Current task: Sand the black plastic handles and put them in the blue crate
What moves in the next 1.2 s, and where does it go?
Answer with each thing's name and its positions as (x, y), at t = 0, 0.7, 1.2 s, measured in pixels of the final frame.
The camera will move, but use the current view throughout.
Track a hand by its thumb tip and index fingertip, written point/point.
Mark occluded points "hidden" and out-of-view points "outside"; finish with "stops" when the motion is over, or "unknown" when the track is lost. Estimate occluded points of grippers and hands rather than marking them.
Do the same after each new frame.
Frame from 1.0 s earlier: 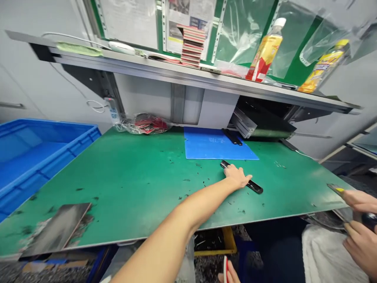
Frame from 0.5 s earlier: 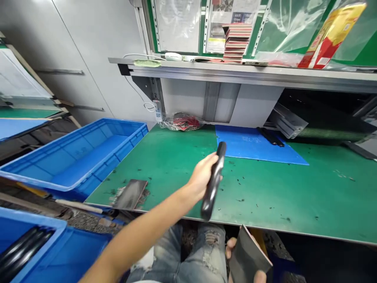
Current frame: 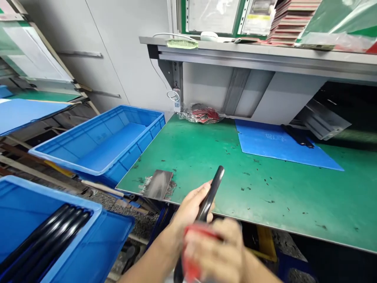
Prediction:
black plastic handle: (203, 214) (174, 206) (170, 214)
red and black sanding pad: (261, 227) (222, 192) (195, 174)
left hand: (214, 183)/(219, 184) (182, 174)/(181, 167) (186, 187)/(192, 177)

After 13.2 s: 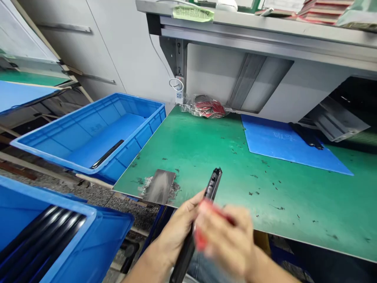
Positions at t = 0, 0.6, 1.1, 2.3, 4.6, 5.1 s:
black plastic handle: (108, 154) (108, 154) (108, 154) (108, 154) (108, 154) (124, 152)
red and black sanding pad: (211, 224) (226, 215) (216, 219) (220, 203) hidden hidden
black plastic handle: (196, 226) (171, 177) (178, 184) (161, 192) hidden hidden
left hand: (210, 204)/(213, 192) (159, 160)/(169, 153) (170, 163)/(170, 171) (167, 176)/(164, 187) outside unknown
right hand: (207, 238)/(195, 228) (246, 212)/(224, 193) (228, 208)/(212, 191) (215, 206)/(233, 197) unknown

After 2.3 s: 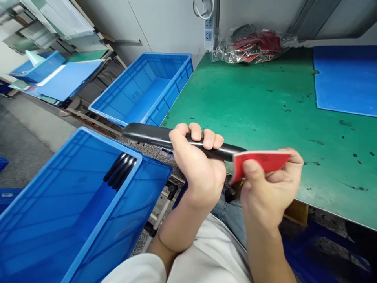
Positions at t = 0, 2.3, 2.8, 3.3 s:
black plastic handle: (147, 116) (147, 116) (155, 111) (172, 103)
red and black sanding pad: (258, 164) hidden hidden (237, 123)
left hand: (190, 125)/(187, 136) (88, 171)/(87, 160) unknown

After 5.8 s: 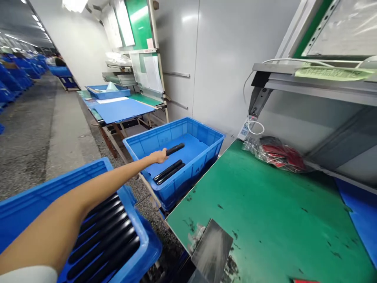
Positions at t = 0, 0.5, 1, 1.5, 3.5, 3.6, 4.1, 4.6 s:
black plastic handle: (169, 152) hidden hidden hidden (174, 179) stops
red and black sanding pad: (307, 281) outside hidden hidden outside hidden hidden hidden

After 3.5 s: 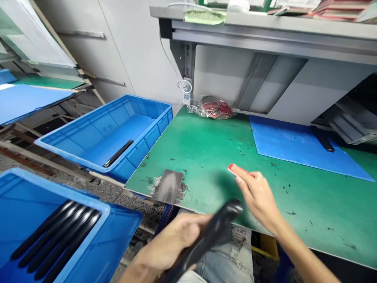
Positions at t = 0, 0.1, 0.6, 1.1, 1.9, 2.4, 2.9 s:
red and black sanding pad: (242, 174) (247, 189) (253, 236) (221, 216) (245, 218) (247, 222) (205, 269)
black plastic handle: (200, 245) (188, 220) (216, 201) (204, 225) (196, 193) (193, 184) (189, 184)
left hand: (199, 221)/(222, 228) (209, 255)/(215, 209) (204, 176)/(199, 163) (214, 187)/(219, 193) (199, 164)/(207, 167) (186, 161)/(194, 156) (183, 163)/(185, 166)
right hand: (239, 179)/(233, 169) (254, 186)/(236, 180) (224, 227)/(237, 207) (216, 251)/(211, 226) (249, 233)/(234, 200) (266, 227)/(244, 197) outside/(197, 260)

